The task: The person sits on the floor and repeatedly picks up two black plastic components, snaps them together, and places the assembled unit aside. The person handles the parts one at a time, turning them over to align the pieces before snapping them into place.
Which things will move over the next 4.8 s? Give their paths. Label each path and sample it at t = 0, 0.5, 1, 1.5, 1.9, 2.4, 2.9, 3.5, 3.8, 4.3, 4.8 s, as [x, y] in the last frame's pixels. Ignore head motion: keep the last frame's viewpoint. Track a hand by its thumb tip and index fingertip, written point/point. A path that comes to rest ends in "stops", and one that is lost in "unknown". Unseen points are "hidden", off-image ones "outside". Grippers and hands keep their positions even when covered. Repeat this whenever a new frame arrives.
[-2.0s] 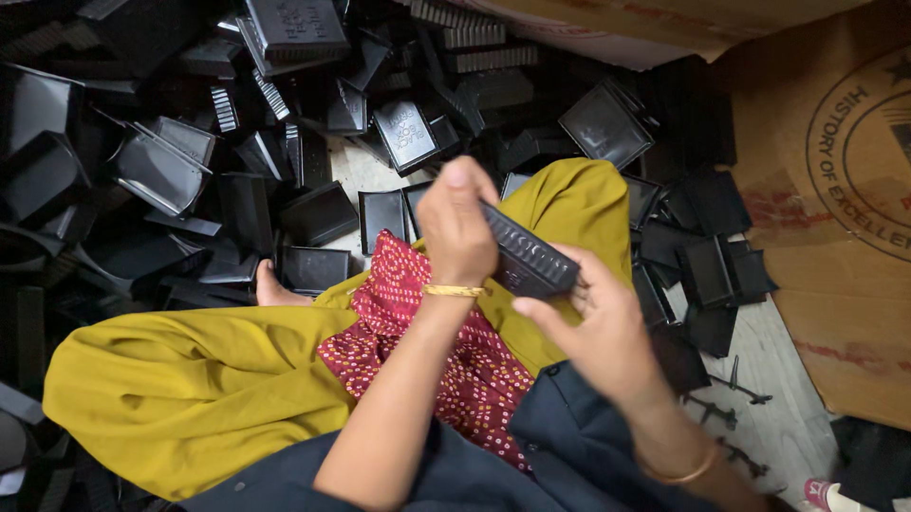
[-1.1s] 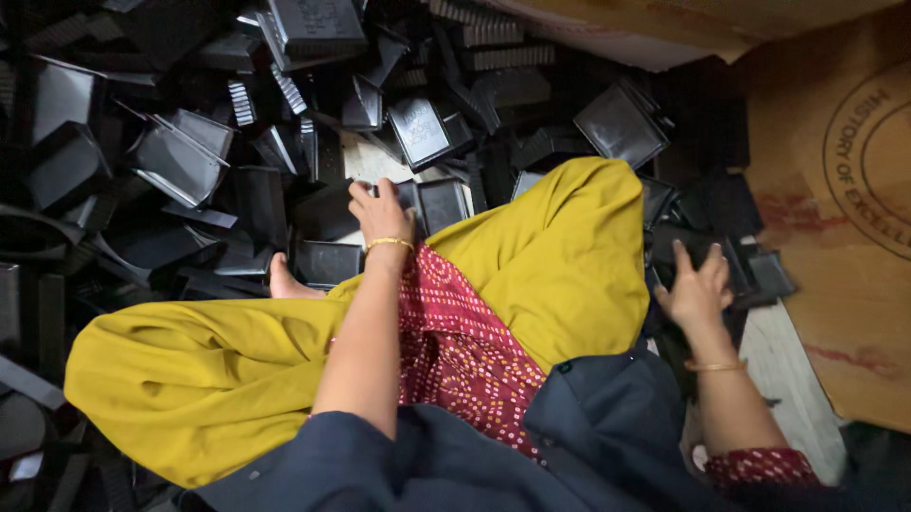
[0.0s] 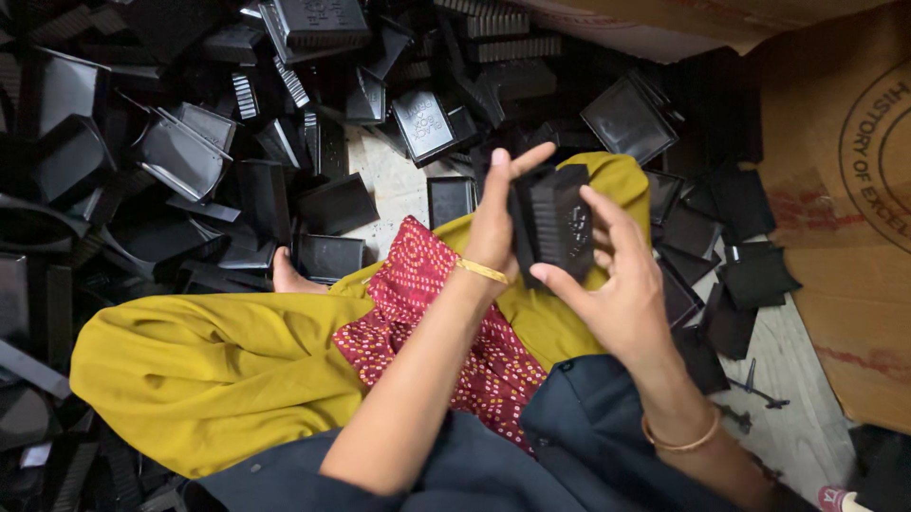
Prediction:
black plastic tray: [521, 213] [531, 230] [534, 239] [516, 258] hidden hidden hidden hidden hidden hidden hidden
black ribbed plastic cover: [559, 223] [552, 230] [548, 235] [525, 251] hidden hidden hidden hidden hidden hidden hidden
black plastic tray: [451, 199] [451, 199] [451, 199] [453, 199] [454, 199] [424, 151] [487, 187] [549, 233] [532, 252] [515, 266] hidden
black ribbed plastic cover: hidden hidden hidden hidden hidden hidden hidden [610, 215] [549, 249] [523, 261] hidden
black plastic tray: [336, 205] [336, 205] [336, 205] [336, 205] [336, 205] [336, 205] [336, 205] [336, 205] [336, 205] [336, 205] [355, 208]
left hand: [496, 153]/[550, 147] [496, 162]/[549, 162] [487, 181]/[536, 183] [459, 169]/[469, 201] [441, 179]/[411, 173] [433, 163]/[421, 137] [454, 189]/[485, 142] [497, 177]/[540, 176] [500, 173]/[553, 178] [438, 184]/[484, 219] [394, 228]/[393, 229]
right hand: [540, 274]/[587, 194] [542, 278]/[567, 203] [551, 281]/[564, 216] [525, 287]/[544, 253] [854, 25]/outside [642, 303]/[649, 254] [679, 254]/[716, 183] [598, 286]/[629, 247] [565, 303]/[576, 254] [551, 301]/[570, 273] outside

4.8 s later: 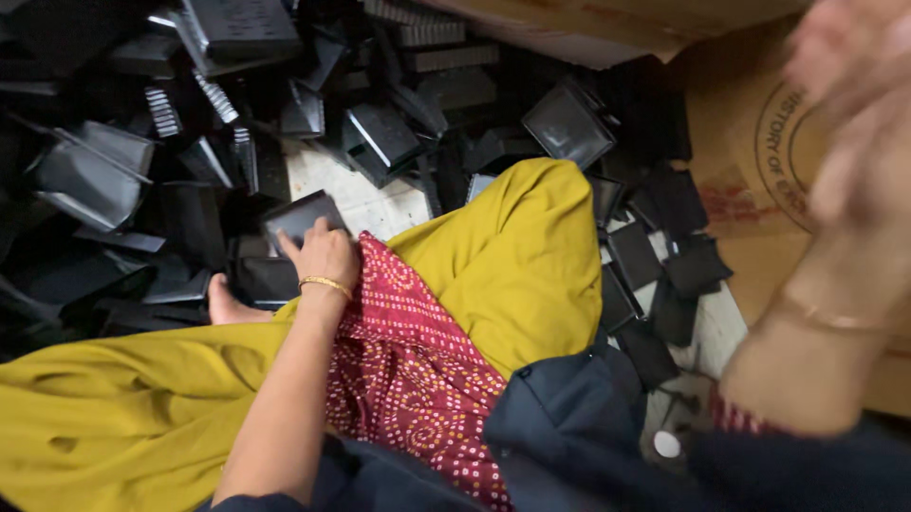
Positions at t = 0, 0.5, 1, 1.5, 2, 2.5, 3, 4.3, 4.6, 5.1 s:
black plastic tray: [302, 223] [403, 174] [439, 242] [504, 243] [498, 250] [455, 275] hidden hidden hidden hidden
black ribbed plastic cover: [604, 199] [604, 199] [606, 190] [581, 226] [508, 252] [453, 275] hidden hidden hidden hidden
black plastic tray: hidden hidden hidden hidden hidden hidden hidden [649, 165] [584, 191] [381, 210]
left hand: [346, 241]/[344, 243] [362, 171]/[362, 148] [375, 187]/[437, 174] [459, 179]/[511, 172] [465, 190]/[505, 173] [379, 194]/[427, 220] [397, 195]/[411, 194] [426, 246]/[429, 245] [356, 228]/[380, 217] [359, 241]/[351, 221]
right hand: [828, 70]/[822, 55] [611, 259]/[642, 229] [606, 191]/[608, 169] [563, 284]/[590, 233] [523, 299]/[533, 241] [468, 327]/[484, 270] unknown

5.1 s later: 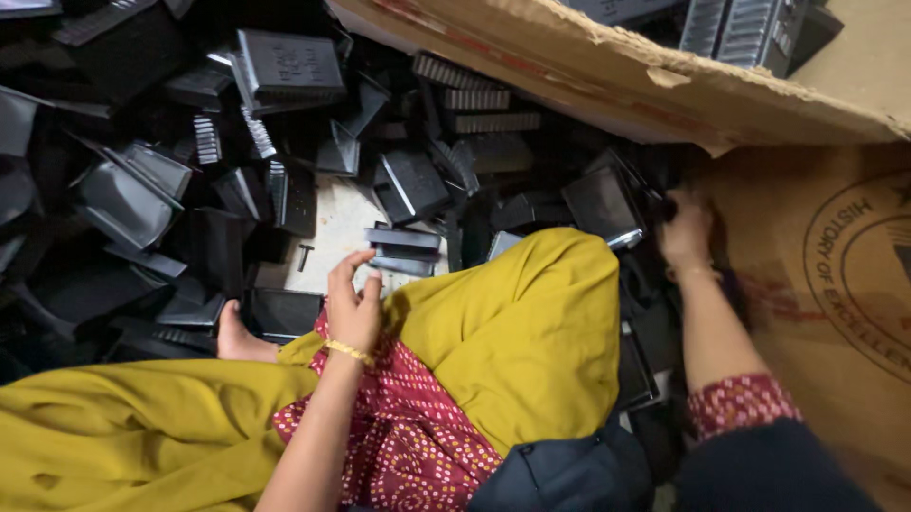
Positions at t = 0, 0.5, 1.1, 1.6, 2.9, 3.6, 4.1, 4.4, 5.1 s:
black plastic tray: hidden [489, 289] [499, 304] [378, 285] [477, 352] [479, 357] [480, 360] [478, 357] [348, 272]
black plastic tray: hidden hidden hidden hidden [666, 256] [342, 251] hidden hidden hidden
black plastic cover: hidden hidden hidden hidden hidden [672, 241] [656, 234] [606, 282] [366, 411]
left hand: [377, 274]/[373, 253] [372, 239]/[383, 225] [466, 277]/[467, 246] [356, 253]/[355, 226] [457, 316]/[474, 326] [460, 322]/[472, 335] [461, 324]/[473, 335] [456, 321]/[470, 331] [312, 243]/[333, 248]
right hand: [662, 207]/[669, 188] [632, 241]/[652, 208] [567, 269]/[570, 251] [651, 242]/[659, 220] [631, 277]/[662, 230] [627, 213]/[620, 218] [688, 221]/[695, 204] [702, 273]/[694, 232] [666, 347]/[686, 326]

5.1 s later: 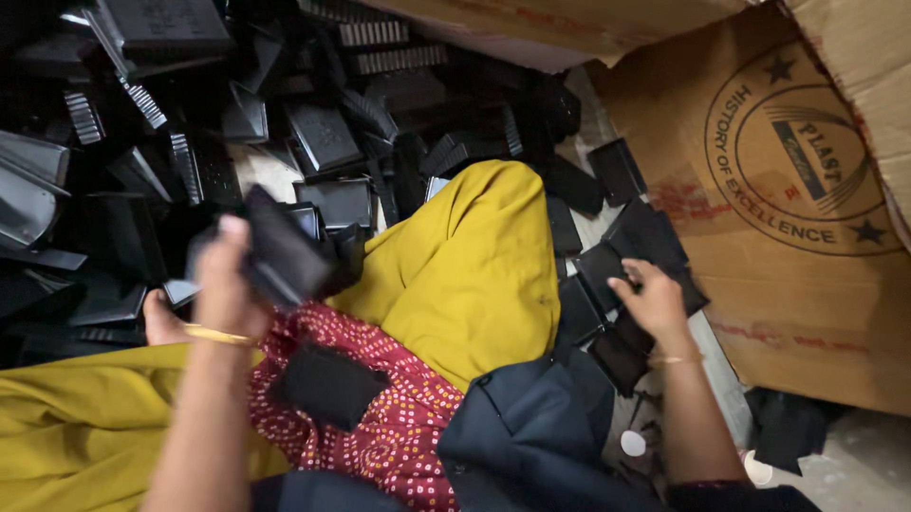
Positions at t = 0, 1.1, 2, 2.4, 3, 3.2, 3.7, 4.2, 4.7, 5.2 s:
black plastic tray: [285, 249] [324, 311] [386, 358] [383, 361] [395, 361] [397, 361] [390, 360] [404, 357] [406, 354] [229, 251]
black plastic cover: [604, 270] [630, 240] [249, 266] [249, 266] [249, 266] [249, 266] [249, 266] [249, 266] [249, 266] hidden
black plastic cover: hidden hidden [648, 311] [339, 332] [241, 295] [241, 295] [241, 295] [241, 295] [241, 295] hidden
black ribbed plastic cover: hidden hidden hidden hidden [626, 240] [632, 238] [325, 375] [307, 391] [307, 391] hidden
black plastic cover: hidden hidden hidden hidden [670, 315] [670, 315] [670, 315] [653, 276] [571, 176] hidden
left hand: [238, 223]/[264, 227] [298, 291]/[310, 277] [393, 318]/[401, 334] [383, 322]/[397, 324] [397, 321]/[408, 334] [399, 319]/[410, 332] [390, 320]/[402, 339] [401, 317]/[413, 333] [402, 314]/[413, 331] [208, 218]/[201, 206]
right hand: [612, 274]/[627, 251] [657, 243]/[657, 219] [641, 322]/[658, 312] [588, 291]/[611, 237] [624, 278]/[609, 224] [616, 251]/[627, 196] [576, 268]/[576, 212] [630, 274]/[663, 227] [581, 185]/[596, 121] [575, 195]/[563, 159]

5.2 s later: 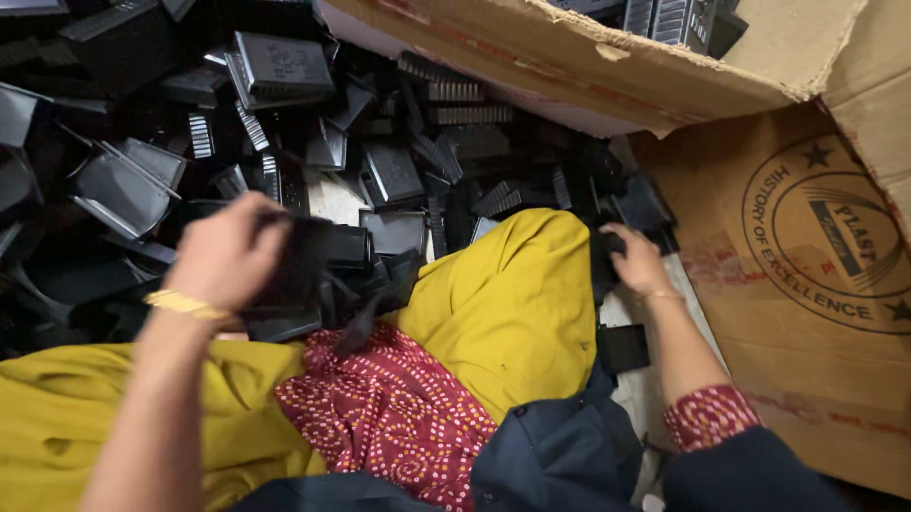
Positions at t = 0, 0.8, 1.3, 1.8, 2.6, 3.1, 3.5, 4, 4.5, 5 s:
black plastic tray: [289, 263] outside [292, 315] [338, 310] [302, 322] hidden hidden hidden hidden hidden
black ribbed plastic cover: hidden [640, 217] [399, 255] [363, 292] [307, 311] hidden hidden hidden hidden hidden
black plastic tray: hidden hidden hidden hidden hidden [335, 273] [280, 278] [329, 312] [332, 319] [340, 344]
black ribbed plastic cover: hidden hidden hidden hidden [379, 239] [379, 239] [408, 233] [340, 308] [348, 311] [350, 331]
left hand: [278, 232]/[272, 220] outside [206, 265]/[263, 249] [279, 266]/[336, 251] [204, 275]/[276, 289] [325, 270]/[316, 250] [267, 271]/[252, 229] [282, 273]/[334, 254] [288, 278]/[331, 251] [261, 287]/[314, 307]
right hand: [608, 249]/[599, 214] [624, 209]/[646, 194] [423, 274]/[428, 231] [352, 333]/[390, 243] [329, 350]/[345, 309] unknown

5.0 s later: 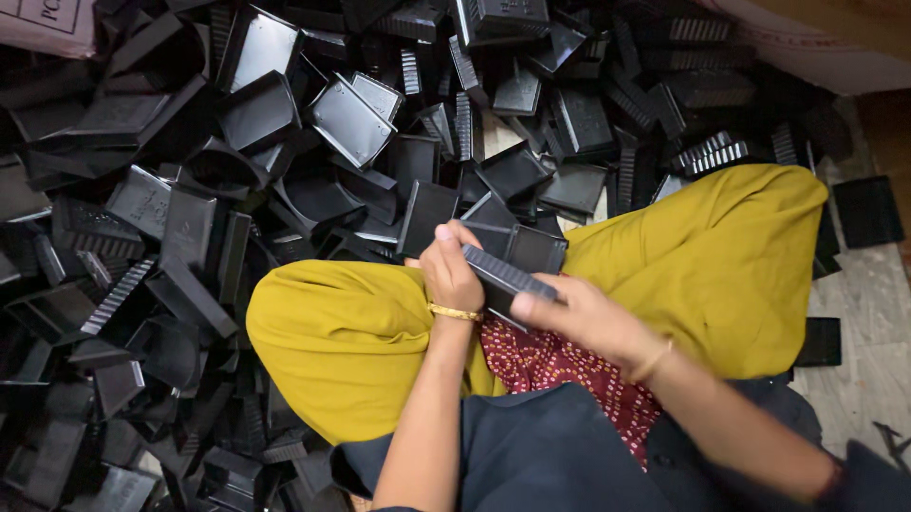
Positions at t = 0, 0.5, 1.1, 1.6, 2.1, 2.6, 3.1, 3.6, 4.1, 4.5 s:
black plastic tray: [503, 289] outside hidden hidden hidden hidden hidden hidden hidden hidden
black ribbed plastic cover: [510, 279] outside hidden hidden hidden hidden hidden hidden hidden hidden
black plastic tray: [426, 218] [436, 216] [473, 217] [480, 253] [494, 276] [499, 284] [512, 230] hidden hidden hidden
black ribbed plastic cover: hidden hidden [605, 161] [507, 257] [506, 274] [505, 276] [517, 215] hidden hidden hidden
black plastic tray: hidden hidden hidden hidden hidden [489, 238] [495, 234] [500, 231] [493, 211] [454, 225]
left hand: [443, 226]/[477, 251] [432, 187]/[414, 172] [434, 211]/[420, 180] [444, 224]/[446, 209] [470, 232]/[494, 218] [442, 230]/[465, 245] [412, 220]/[446, 221] [498, 237]/[506, 216] [471, 213]/[452, 187] [403, 199]/[441, 172]
right hand: [518, 301]/[511, 297] [769, 23]/[744, 34] [603, 172]/[623, 131] [503, 291]/[523, 225] [506, 276]/[505, 242] [508, 309]/[523, 279] [547, 237]/[573, 231] [565, 213]/[589, 180] outside/[798, 18] [578, 170]/[529, 133]

